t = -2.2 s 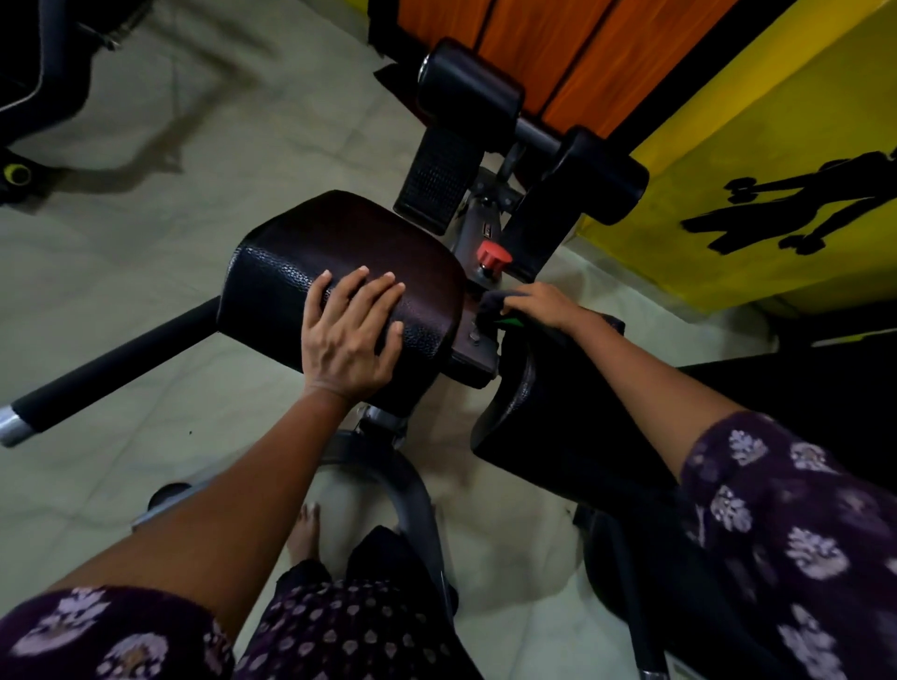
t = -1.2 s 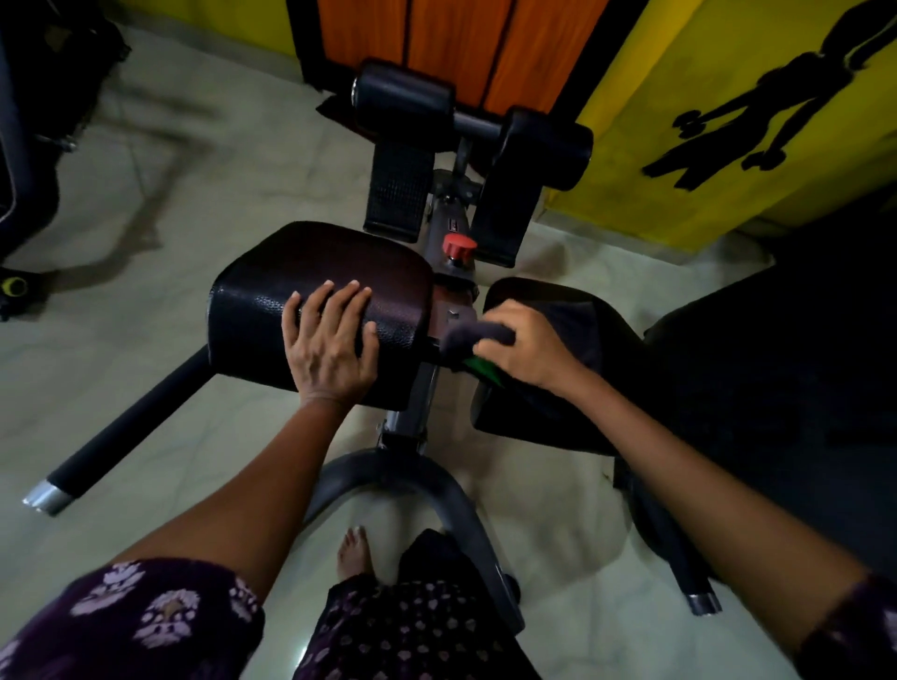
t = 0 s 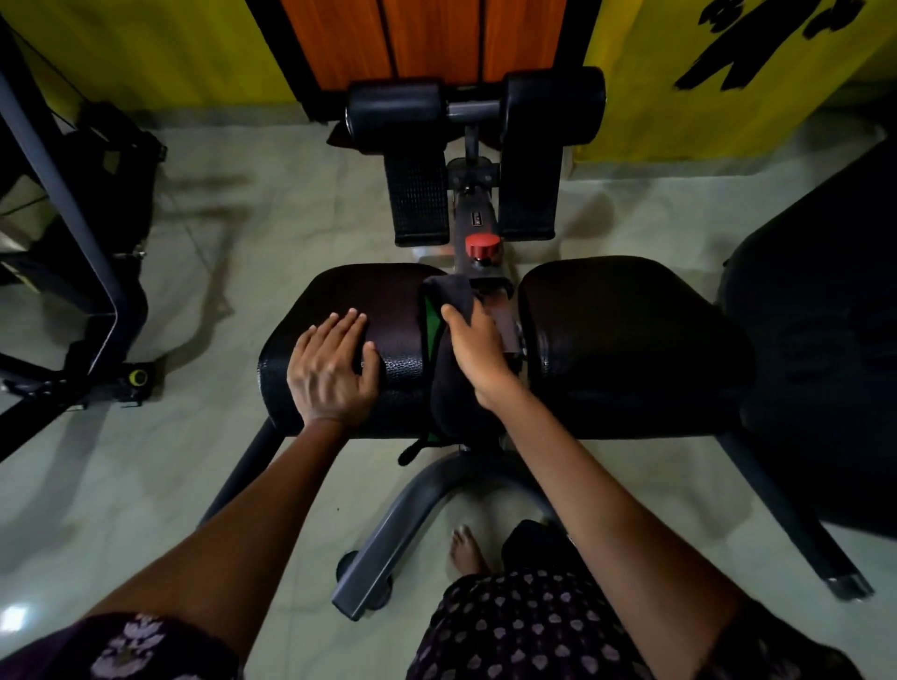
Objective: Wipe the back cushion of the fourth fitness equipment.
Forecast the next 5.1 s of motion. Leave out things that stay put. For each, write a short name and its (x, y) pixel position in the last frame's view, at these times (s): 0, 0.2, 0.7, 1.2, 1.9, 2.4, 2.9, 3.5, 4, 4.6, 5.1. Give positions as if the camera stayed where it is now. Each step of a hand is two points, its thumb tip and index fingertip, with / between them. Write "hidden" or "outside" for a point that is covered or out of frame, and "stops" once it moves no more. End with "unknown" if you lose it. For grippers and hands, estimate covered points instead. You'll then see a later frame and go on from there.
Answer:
dark grey cloth with green patch: (454, 362) (456, 332) (448, 376) (472, 467) (670, 676) outside outside hidden hidden hidden hidden
left hand: (362, 337)/(357, 316) (362, 335)/(356, 314) (364, 338)/(358, 320) (368, 336)/(355, 313) (542, 557)/(539, 521) outside outside unknown
right hand: (446, 311)/(449, 302) (431, 279)/(442, 282) (441, 330)/(459, 309) (484, 419)/(483, 414) (681, 620)/(671, 605) outside unknown

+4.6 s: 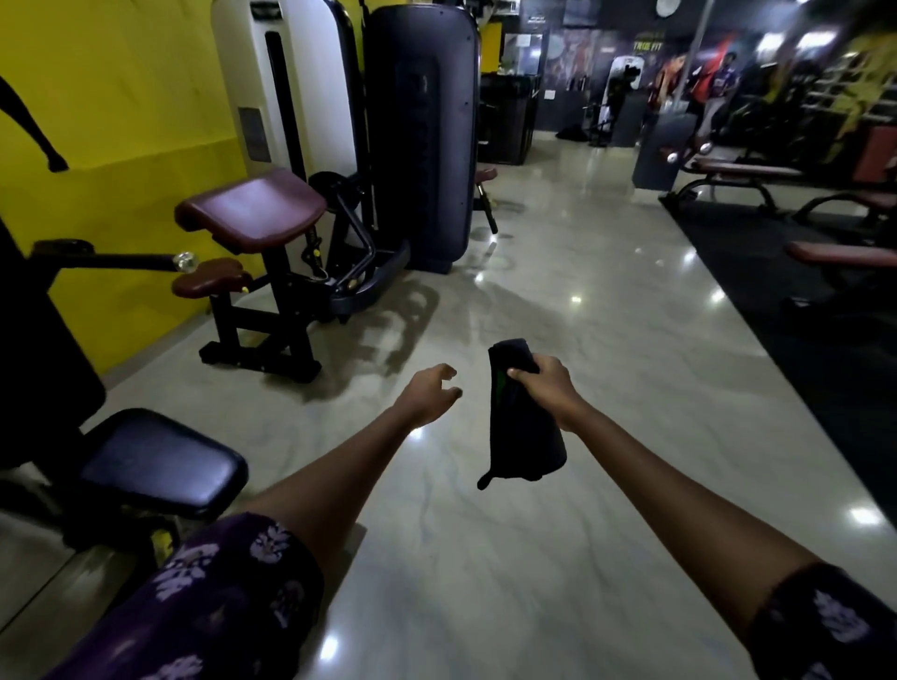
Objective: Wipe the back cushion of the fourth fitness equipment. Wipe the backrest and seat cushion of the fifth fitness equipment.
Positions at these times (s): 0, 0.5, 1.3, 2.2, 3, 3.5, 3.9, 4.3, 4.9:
dark grey cloth with green patch: (521, 416) (517, 300) (512, 210) (531, 171) (543, 153) (527, 143) (513, 135) (499, 132) (477, 124)
left hand: (459, 384)/(452, 369) (478, 287)/(473, 281) (489, 200)/(487, 199) (517, 163)/(515, 162) (526, 148)/(525, 147) (515, 141)/(512, 141) (500, 132)/(497, 131) (488, 130)/(483, 130) (466, 121)/(462, 120)
right hand: (511, 363)/(509, 360) (510, 269)/(510, 270) (510, 192)/(511, 195) (531, 155)/(531, 158) (540, 141)/(540, 143) (524, 133)/(523, 135) (510, 126)/(509, 128) (495, 124)/(494, 126) (473, 117)/(471, 118)

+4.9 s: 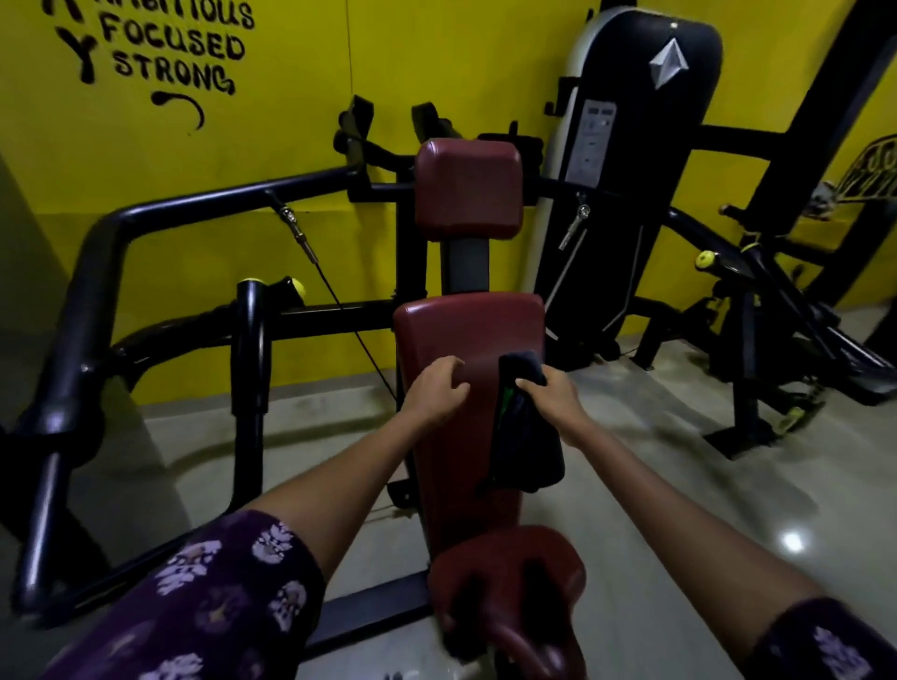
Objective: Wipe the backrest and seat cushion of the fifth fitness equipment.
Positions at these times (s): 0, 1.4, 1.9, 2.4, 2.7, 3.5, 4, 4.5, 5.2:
dark grey cloth with green patch: (524, 426) (505, 179) (500, 177) (500, 176) (480, 170) (498, 194) (502, 196) (505, 193) (483, 200)
left hand: (464, 383)/(458, 363) (435, 163)/(423, 144) (435, 163)/(421, 146) (431, 164)/(423, 147) (430, 163)/(422, 148) (429, 165)/(419, 149) (427, 134)/(426, 141) (443, 139)/(450, 136) (436, 140)/(444, 138)
right hand: (518, 379)/(515, 377) (495, 139)/(505, 136) (481, 139)/(487, 134) (475, 133)/(481, 133) (448, 139)/(453, 130) (472, 183)/(481, 160) (476, 173)/(487, 183) (492, 178)/(507, 154) (455, 189)/(469, 160)

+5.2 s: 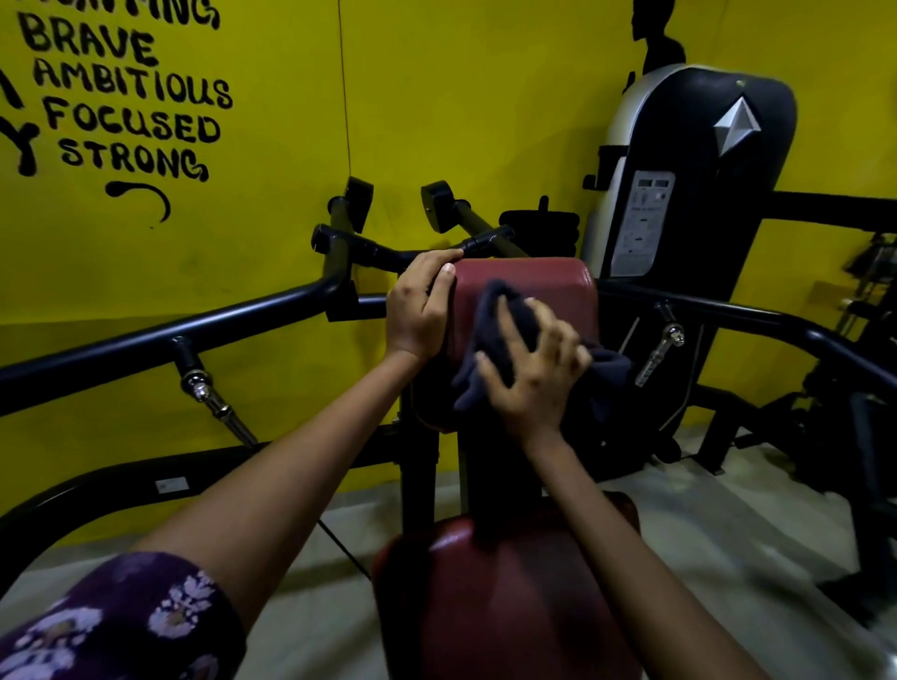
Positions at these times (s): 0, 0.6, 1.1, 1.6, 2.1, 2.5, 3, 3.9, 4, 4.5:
dark grey cloth with green patch: (535, 369) (576, 316) (589, 322) (588, 352) (567, 338) (552, 362) (521, 405) (478, 447) (459, 457) (601, 366)
left hand: (446, 265)/(460, 258) (449, 265)/(460, 255) (454, 265)/(461, 258) (453, 265)/(460, 258) (453, 264)/(462, 258) (453, 263)/(464, 256) (451, 266)/(464, 259) (451, 265)/(461, 258) (453, 267)/(460, 261) (455, 297)/(427, 267)
right hand: (482, 347)/(506, 296) (577, 267)/(593, 250) (594, 286)/(605, 274) (593, 331)/(608, 319) (564, 295)/(597, 271) (497, 350)/(520, 303) (447, 410)/(455, 361) (473, 418)/(499, 423) (468, 436)/(488, 430) (541, 307)/(563, 275)

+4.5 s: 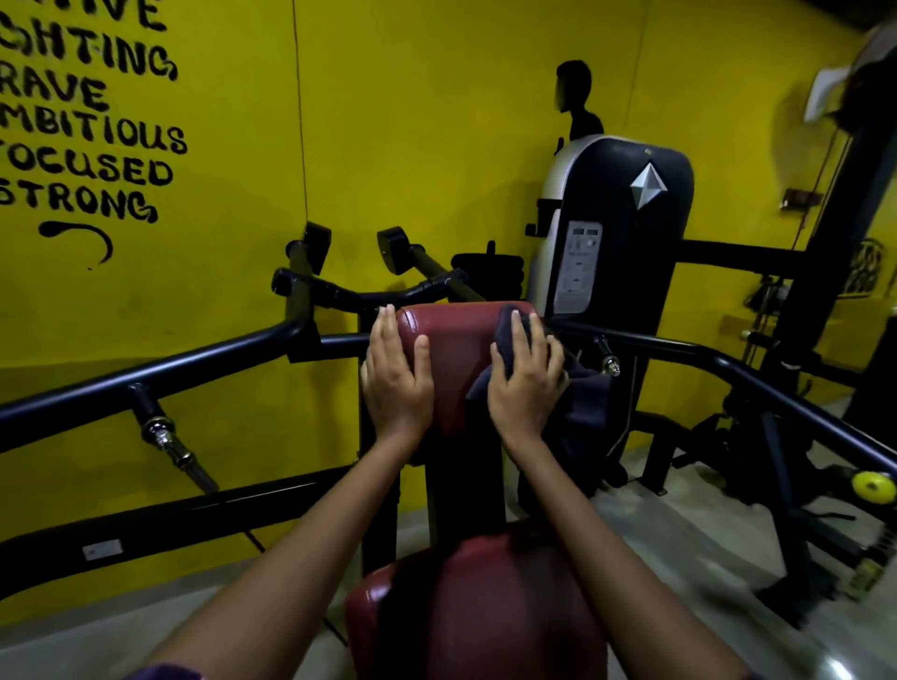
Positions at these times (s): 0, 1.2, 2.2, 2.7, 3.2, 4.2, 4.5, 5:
dark grey cloth with green patch: (549, 393) (469, 336) (450, 376) (456, 375) (462, 373) (509, 355) (509, 359) (510, 421)
left hand: (420, 336)/(393, 309) (429, 396)/(385, 363) (419, 584)/(400, 565) (416, 553)/(399, 564) stops
right hand: (495, 343)/(513, 314) (411, 314)/(418, 286) (404, 437)/(386, 424) unknown

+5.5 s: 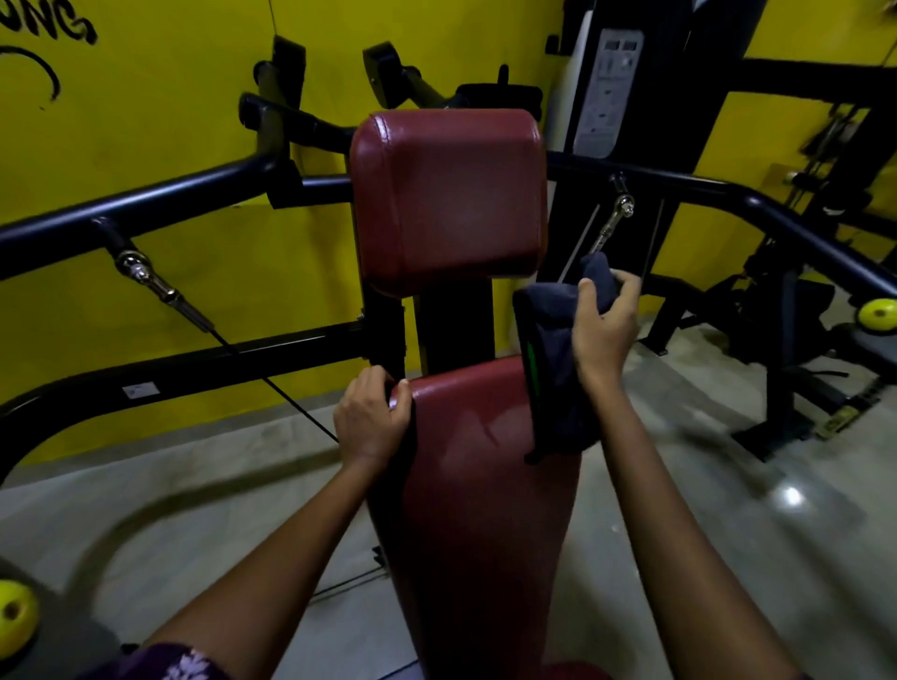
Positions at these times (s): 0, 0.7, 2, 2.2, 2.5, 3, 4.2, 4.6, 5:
dark grey cloth with green patch: (559, 358) (541, 419) (538, 445) (481, 469) (520, 481) (542, 480) (466, 583) (465, 598) (525, 535)
left hand: (402, 381)/(389, 393) (397, 380)/(388, 394) (416, 387)/(415, 379) (408, 388)/(409, 377) (405, 394)/(410, 377) (402, 396)/(405, 379) (466, 442)/(464, 388) (477, 458)/(489, 416) (473, 452)/(489, 416)
right hand: (588, 278)/(600, 276) (514, 368)/(526, 354) (511, 391)/(545, 375) (431, 444)/(455, 410) (491, 438)/(519, 421) (508, 446)/(531, 419) (507, 550)/(517, 561) (505, 568)/(518, 575) (516, 494)/(539, 489)

